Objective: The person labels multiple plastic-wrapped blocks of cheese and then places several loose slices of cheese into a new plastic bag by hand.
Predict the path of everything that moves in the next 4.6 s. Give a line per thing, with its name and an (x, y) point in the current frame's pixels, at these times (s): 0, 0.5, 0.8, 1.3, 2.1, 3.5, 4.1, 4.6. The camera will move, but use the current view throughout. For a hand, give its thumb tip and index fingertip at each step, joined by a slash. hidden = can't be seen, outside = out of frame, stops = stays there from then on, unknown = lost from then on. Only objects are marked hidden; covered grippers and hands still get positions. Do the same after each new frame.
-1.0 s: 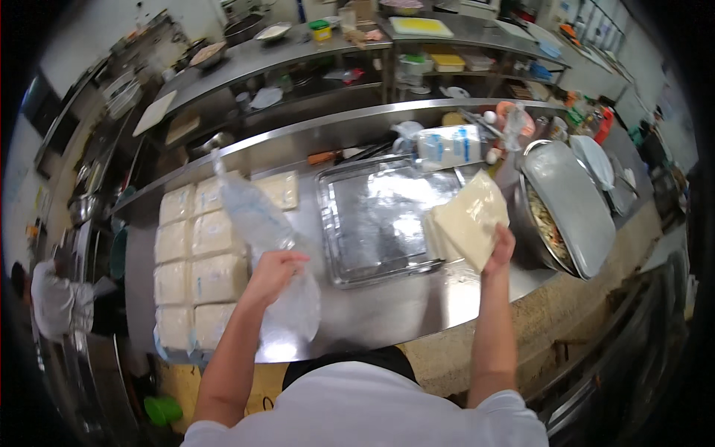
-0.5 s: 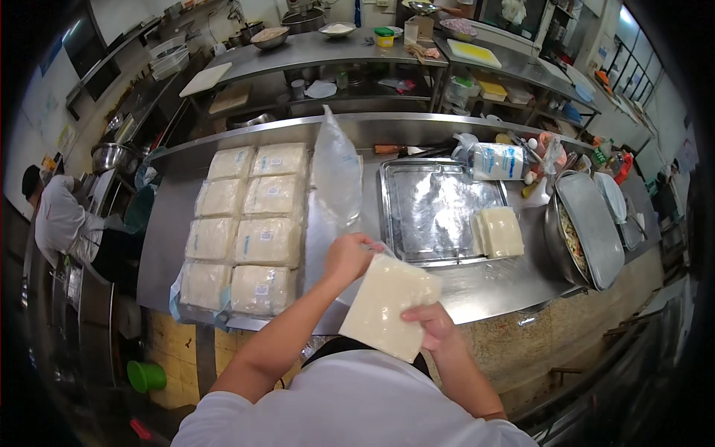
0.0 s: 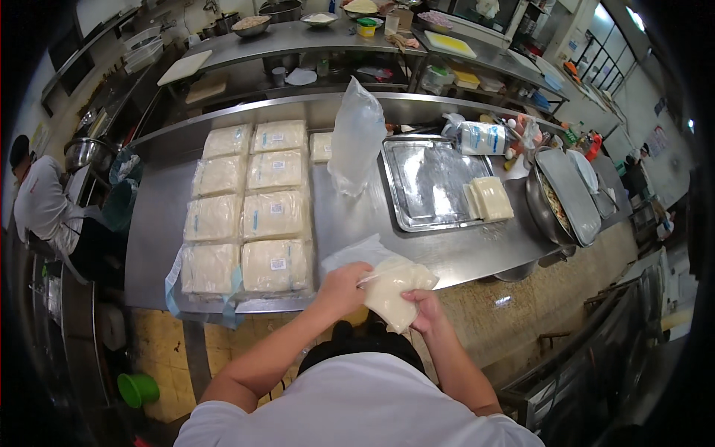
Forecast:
stack of pale cheese slices: (397, 291) (399, 275) (386, 280) (393, 264) (362, 282) (359, 258) (360, 246) (358, 255)
clear plastic bag with blue print: (355, 259) (373, 256) (365, 269) (388, 263) (357, 282) (361, 265) (364, 259) (358, 255)
left hand: (372, 284)/(375, 273) (372, 290)/(369, 279) (412, 272)/(418, 260) (396, 295)/(388, 295) (412, 277)/(410, 273) (357, 294)/(349, 285) (346, 299)/(352, 285) (387, 285)/(372, 254)
right hand: (403, 292)/(391, 278) (388, 287)/(397, 266) (385, 283)/(390, 268) (401, 265)/(397, 253) (381, 277)/(374, 272) (373, 315)/(368, 292) (410, 274)/(400, 264) (383, 252)/(388, 233)

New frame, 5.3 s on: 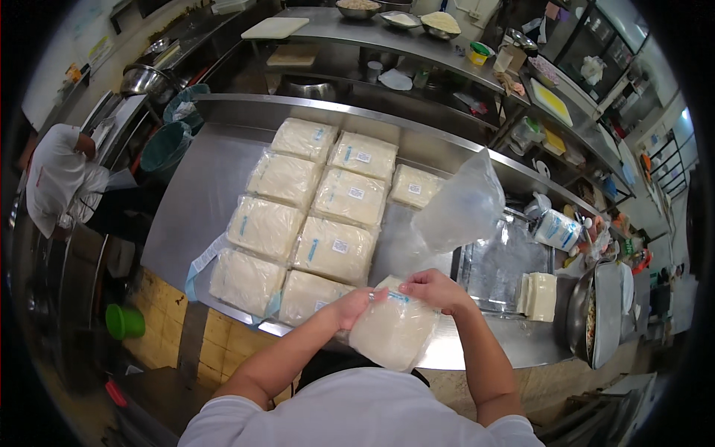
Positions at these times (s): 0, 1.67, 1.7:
stack of pale cheese slices: (394, 327) (420, 185) (420, 185)
clear plastic bag with blue print: (394, 323) (420, 185) (420, 185)
puffed-open translucent plastic bag: (460, 207) (482, 211) (484, 212)
left hand: (383, 289)/(394, 294) (410, 234)/(413, 223) (414, 238)/(417, 227)
right hand: (404, 288)/(404, 290) (537, 187)/(530, 190) (546, 188)/(537, 191)

